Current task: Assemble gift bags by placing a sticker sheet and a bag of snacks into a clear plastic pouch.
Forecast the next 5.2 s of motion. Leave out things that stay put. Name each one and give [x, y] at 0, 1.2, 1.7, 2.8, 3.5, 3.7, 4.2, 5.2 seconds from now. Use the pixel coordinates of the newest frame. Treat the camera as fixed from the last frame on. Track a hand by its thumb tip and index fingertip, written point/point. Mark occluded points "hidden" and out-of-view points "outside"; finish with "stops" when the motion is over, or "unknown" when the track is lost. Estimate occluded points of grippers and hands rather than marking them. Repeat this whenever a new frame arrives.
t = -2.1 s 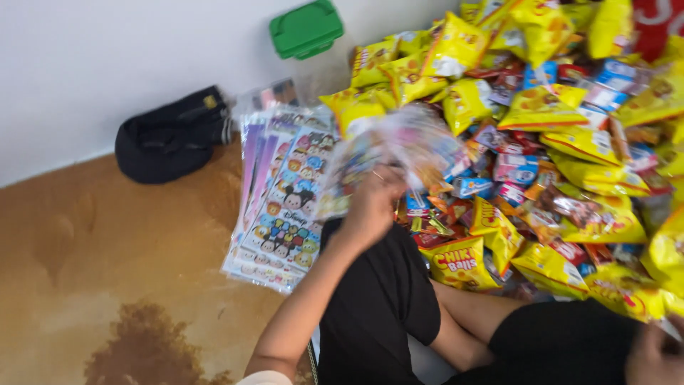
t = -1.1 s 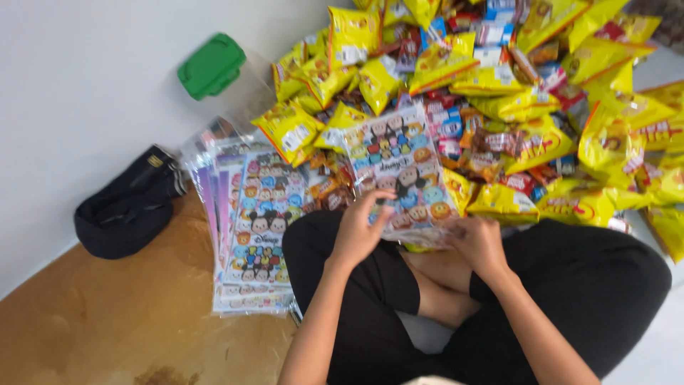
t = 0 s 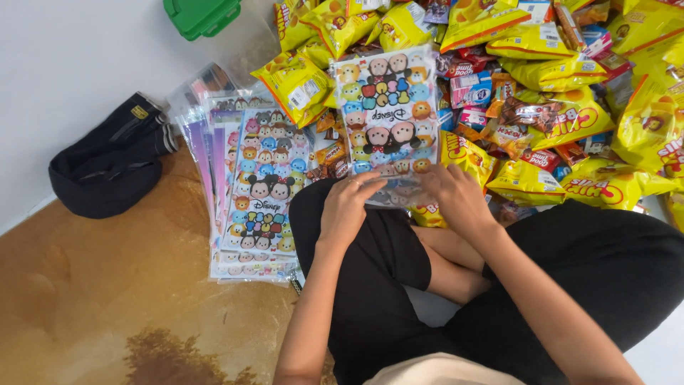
Disney Tsum Tsum plastic pouch: [387, 123] [372, 119] [364, 112] [373, 118] stops
small pink and blue carton: [471, 121] [477, 97] [397, 167] [395, 173] stops
brown wrapped snack bar: [534, 113] [534, 113] [534, 113] [539, 127] [427, 141] [417, 145] [398, 155] hidden
dark red snack packet: [466, 66] [466, 66] [466, 66] [466, 66] [466, 66] [466, 66] [466, 66] [433, 114]
left hand: [362, 191]/[383, 182] [375, 175]/[393, 138] [377, 178]/[393, 138] [380, 172]/[390, 152] [380, 169]/[389, 148] [380, 170]/[388, 149] [379, 172]/[388, 152] [384, 174]/[392, 153]
right hand: [437, 184]/[422, 182] [477, 116]/[494, 94] [413, 180]/[404, 149] [486, 125]/[476, 106] [433, 151]/[431, 127] [418, 163]/[412, 154] [407, 159]/[409, 148] [460, 90]/[468, 90]

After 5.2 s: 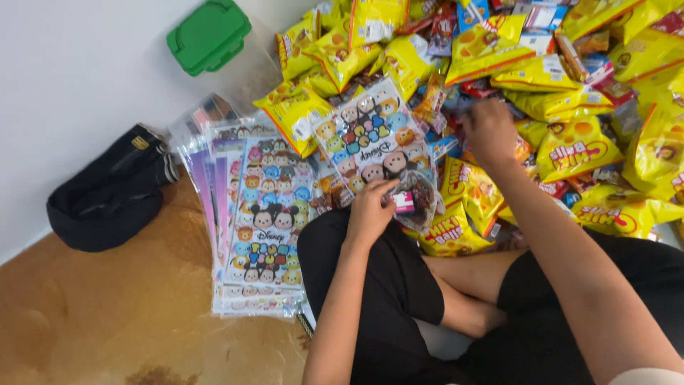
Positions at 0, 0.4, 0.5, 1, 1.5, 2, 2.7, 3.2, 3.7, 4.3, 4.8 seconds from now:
dark red snack packet: [444, 153] [435, 167] [434, 164] [421, 183] hidden hidden hidden hidden hidden hidden hidden
red wafer bar with yellow ends: hidden hidden hidden hidden hidden hidden hidden hidden [644, 176] [421, 183] [419, 184]
right hand: [465, 118]/[474, 118] [428, 177]/[449, 173] [428, 173]/[448, 172] [423, 194]/[431, 185] [427, 195]/[436, 189] [434, 208]/[428, 201] [589, 182]/[607, 179] [550, 184]/[606, 174] [666, 177]/[682, 187] [419, 187]/[429, 180] [413, 188]/[429, 174]

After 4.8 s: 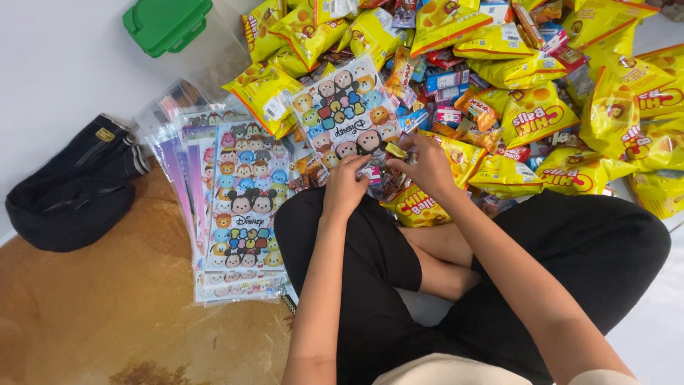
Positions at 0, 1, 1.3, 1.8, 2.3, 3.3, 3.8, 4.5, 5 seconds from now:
Disney Tsum Tsum plastic pouch: [347, 121] [348, 118] [347, 116] [346, 120] [355, 118] [367, 120] [348, 116] [339, 118] [373, 105]
small pink and blue carton: [370, 174] [370, 172] [370, 169] [369, 173] [373, 173] [385, 170] [369, 171] [365, 171] [377, 152]
red wafer bar with yellow ends: [393, 157] [405, 148] [403, 145] [405, 148] [407, 150] [415, 149] [404, 146] [392, 137] [425, 131]
left hand: [365, 179]/[372, 158] [366, 176]/[374, 153] [365, 173]/[372, 152] [364, 176]/[371, 154] [367, 179]/[376, 155] [373, 175]/[383, 151] [365, 177]/[373, 154] [357, 177]/[364, 153] [364, 157]/[372, 119]
right hand: [388, 161]/[402, 146] [432, 90]/[429, 96] [426, 98]/[428, 98] [389, 157]/[391, 148] [520, 151]/[525, 157] [551, 133]/[547, 139] [418, 154]/[425, 148] [417, 160]/[407, 148] [460, 133]/[455, 112]

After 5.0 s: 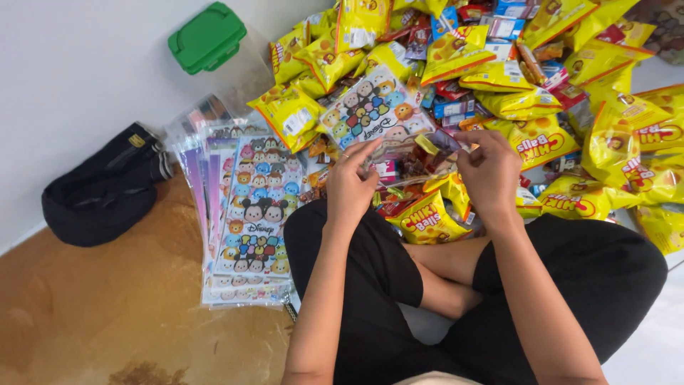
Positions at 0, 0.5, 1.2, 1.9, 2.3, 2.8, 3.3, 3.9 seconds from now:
Disney Tsum Tsum plastic pouch: [383, 126] [408, 139] [410, 133] [407, 134] [380, 136] [388, 137] [392, 138] [428, 97]
yellow Chiki Balls snack bag: [538, 140] [538, 140] [534, 148] [625, 112] [422, 138] [400, 164] [408, 160] [412, 68]
left hand: [372, 172]/[381, 138] [374, 168]/[381, 134] [384, 173]/[393, 139] [382, 170]/[390, 142] [374, 175]/[375, 147] [378, 175]/[385, 145] [373, 175]/[381, 145] [319, 62]/[301, 16]
right hand: [462, 156]/[458, 136] [464, 155]/[456, 133] [551, 136]/[557, 179] [622, 125]/[644, 123] [441, 143]/[433, 108] [416, 177]/[400, 147] [443, 159]/[443, 149] [528, 18]/[544, 20]

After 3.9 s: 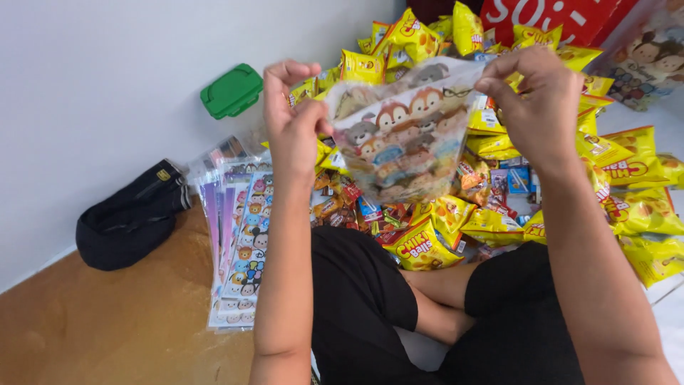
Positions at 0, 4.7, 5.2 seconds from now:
Disney Tsum Tsum plastic pouch: [250, 235] [261, 193] [377, 277]
left hand: [320, 108]/[307, 77] [295, 234]/[302, 242] [420, 309]/[420, 295]
right hand: [478, 77]/[488, 79] [542, 234]/[548, 223] [393, 280]/[398, 243]

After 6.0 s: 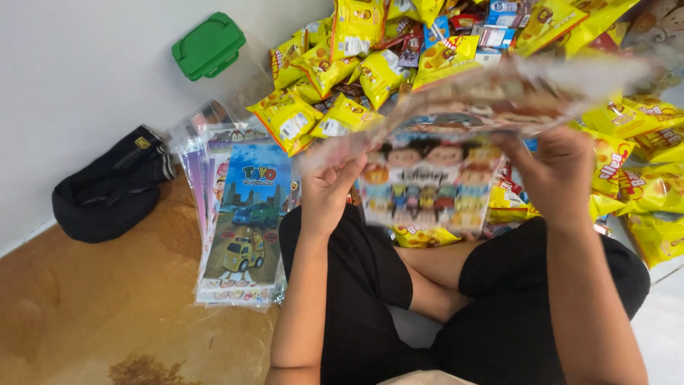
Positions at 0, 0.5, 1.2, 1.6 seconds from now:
Disney Tsum Tsum plastic pouch: [427, 155] [419, 158] [408, 155] [413, 155]
left hand: [368, 159]/[366, 145] [370, 183]/[368, 177] [367, 179]/[367, 179] [374, 188]/[375, 184]
right hand: [497, 149]/[512, 161] [482, 188]/[466, 181] [450, 247]/[454, 244] [468, 204]/[473, 193]

